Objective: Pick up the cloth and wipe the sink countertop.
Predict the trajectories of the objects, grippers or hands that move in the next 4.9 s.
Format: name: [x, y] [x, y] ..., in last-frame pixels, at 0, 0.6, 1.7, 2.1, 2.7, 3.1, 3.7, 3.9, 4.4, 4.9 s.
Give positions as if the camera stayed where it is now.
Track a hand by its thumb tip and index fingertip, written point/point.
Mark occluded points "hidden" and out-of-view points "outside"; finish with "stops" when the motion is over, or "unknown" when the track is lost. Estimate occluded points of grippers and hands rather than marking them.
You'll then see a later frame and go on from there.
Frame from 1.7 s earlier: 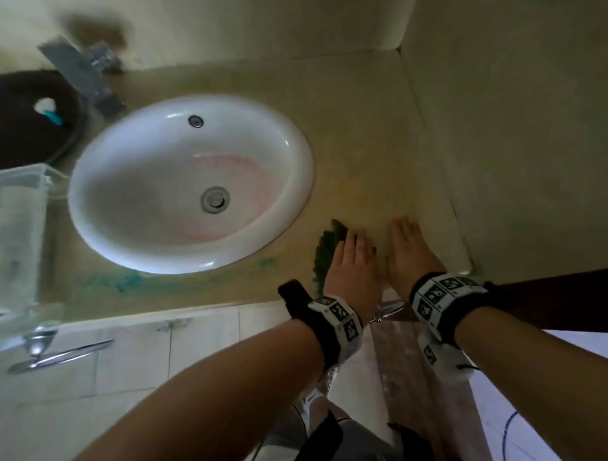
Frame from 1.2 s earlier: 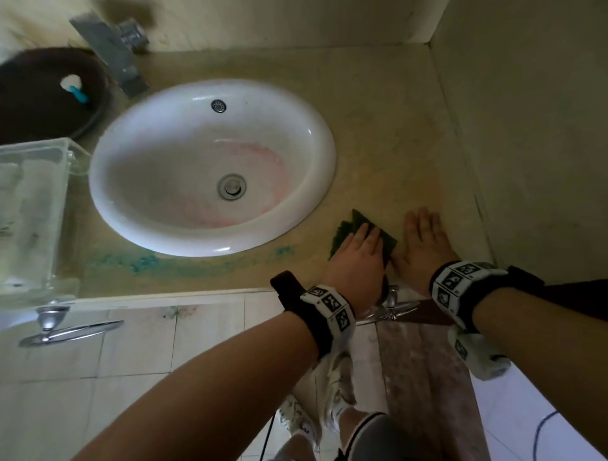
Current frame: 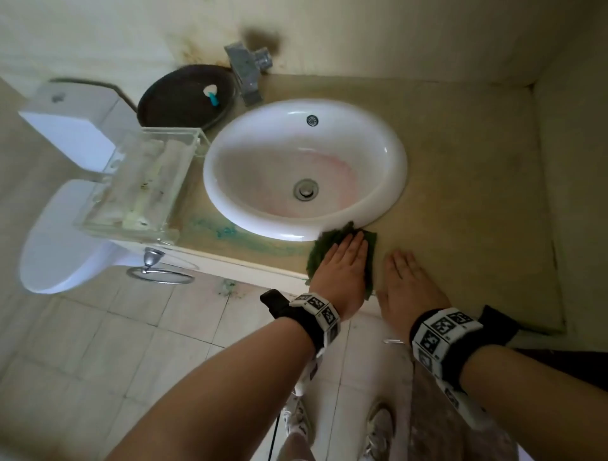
dark green cloth: [340, 251] [288, 243] [209, 230] [220, 218] [193, 221] [202, 225] [215, 232] [238, 241] [296, 282] [232, 231]
left hand: [364, 273]/[366, 236] [283, 258]/[304, 236] [221, 241]/[224, 218] [213, 218]/[218, 196] [196, 233]/[194, 214] [190, 231]/[196, 228] [239, 234]/[242, 239] [263, 253]/[264, 248] [280, 296]/[305, 292] [214, 226]/[215, 217]
right hand: [376, 283]/[389, 248] [318, 282]/[341, 245] [309, 290]/[340, 246] [303, 293]/[339, 247] [303, 298]/[340, 250] [304, 298]/[339, 250] [303, 297]/[340, 249] [304, 300]/[339, 248] [317, 298]/[337, 246] [314, 301]/[338, 246]

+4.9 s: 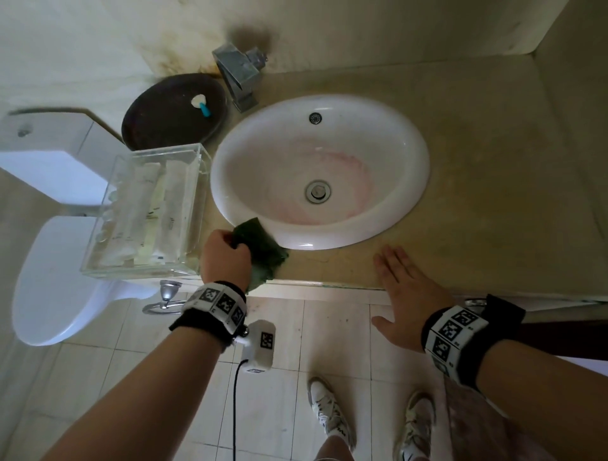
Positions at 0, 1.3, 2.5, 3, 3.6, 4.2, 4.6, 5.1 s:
dark green cloth: [257, 250] [319, 272] [250, 256] [337, 264] [433, 254] [497, 267] [442, 228] [503, 165]
left hand: [238, 248]/[236, 237] [329, 299]/[343, 264] [272, 271]/[250, 253] [359, 293]/[344, 261] [456, 274]/[445, 237] [480, 277]/[493, 240] [437, 244]/[432, 203] [491, 183]/[497, 144]
right hand: [366, 311]/[378, 249] [368, 310]/[377, 249] [378, 311]/[379, 252] [388, 305]/[392, 246] [494, 326]/[518, 273] [529, 325]/[549, 266] [522, 341]/[540, 276] [521, 341]/[527, 292]

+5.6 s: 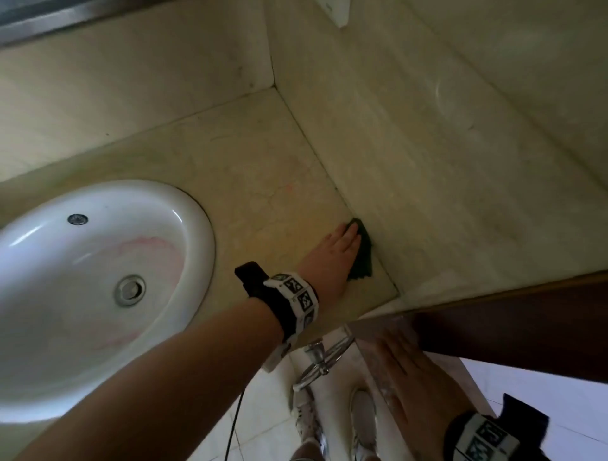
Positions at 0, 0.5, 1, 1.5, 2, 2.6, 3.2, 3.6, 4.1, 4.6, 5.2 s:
dark green cloth: [359, 250] [321, 315] [244, 221] [218, 187] [251, 139] [321, 173] [371, 263] [270, 347] [50, 433] [151, 387] [57, 414]
left hand: [344, 267]/[358, 232] [291, 315]/[327, 290] [233, 239]/[239, 205] [221, 199]/[208, 178] [246, 158]/[246, 130] [311, 198]/[324, 166] [362, 290]/[381, 258] [243, 394]/[270, 350] outside/[12, 443] [133, 449]/[124, 393] outside/[15, 423]
right hand: [390, 405]/[387, 364] [378, 420]/[362, 349] [285, 306]/[300, 248] [259, 286]/[281, 208] [263, 285]/[280, 204] [285, 299]/[295, 238] [371, 379]/[385, 321] [313, 363]/[307, 307] [231, 407]/[212, 349] [225, 417]/[203, 351] [227, 424]/[203, 353]

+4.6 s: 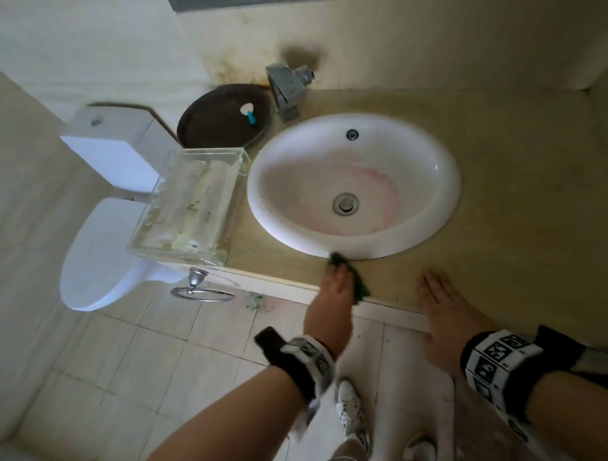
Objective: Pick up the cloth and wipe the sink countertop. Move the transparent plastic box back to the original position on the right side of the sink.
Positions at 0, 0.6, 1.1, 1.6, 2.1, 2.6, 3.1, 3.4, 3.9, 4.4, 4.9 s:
dark green cloth: [349, 276] [283, 251] [259, 277] [394, 273] [471, 276] [427, 286] stops
transparent plastic box: [191, 204] [191, 204] [191, 204] [191, 204] [191, 204] [191, 204] [191, 204] [216, 215] [222, 197] [352, 174] [552, 132]
left hand: [337, 302]/[349, 263] [271, 269]/[276, 238] [264, 292]/[265, 292] [380, 272]/[413, 257] [481, 282]/[463, 255] [363, 224]/[355, 233] [150, 199]/[158, 188] [162, 190]/[161, 191] [169, 179]/[176, 172] [306, 150]/[311, 145] [500, 118]/[501, 120]
right hand: [422, 330]/[424, 272] [420, 336]/[424, 274] [414, 334]/[423, 274] [400, 279]/[395, 254] [481, 268]/[495, 281] [410, 227]/[409, 233] [243, 201]/[252, 213] [219, 202]/[247, 198] [233, 190]/[253, 179] [391, 178]/[412, 163] outside

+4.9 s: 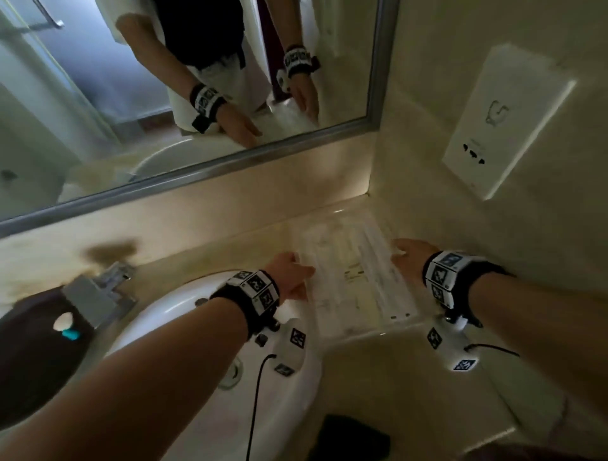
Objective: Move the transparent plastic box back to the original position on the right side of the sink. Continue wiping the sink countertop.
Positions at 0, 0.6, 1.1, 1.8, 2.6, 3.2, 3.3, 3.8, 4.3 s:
dark green cloth: [350, 442] [350, 442] [350, 442] [350, 442] outside outside outside outside outside
transparent plastic box: [355, 272] [357, 236] [364, 231] [370, 231] [266, 336] hidden hidden hidden hidden
left hand: [315, 271]/[317, 269] [329, 241]/[324, 241] [330, 239]/[327, 240] [326, 259]/[306, 247] outside outside outside outside outside
right hand: [391, 255]/[395, 240] [386, 235]/[392, 226] [399, 271]/[382, 242] [370, 290]/[364, 261] outside outside outside outside outside

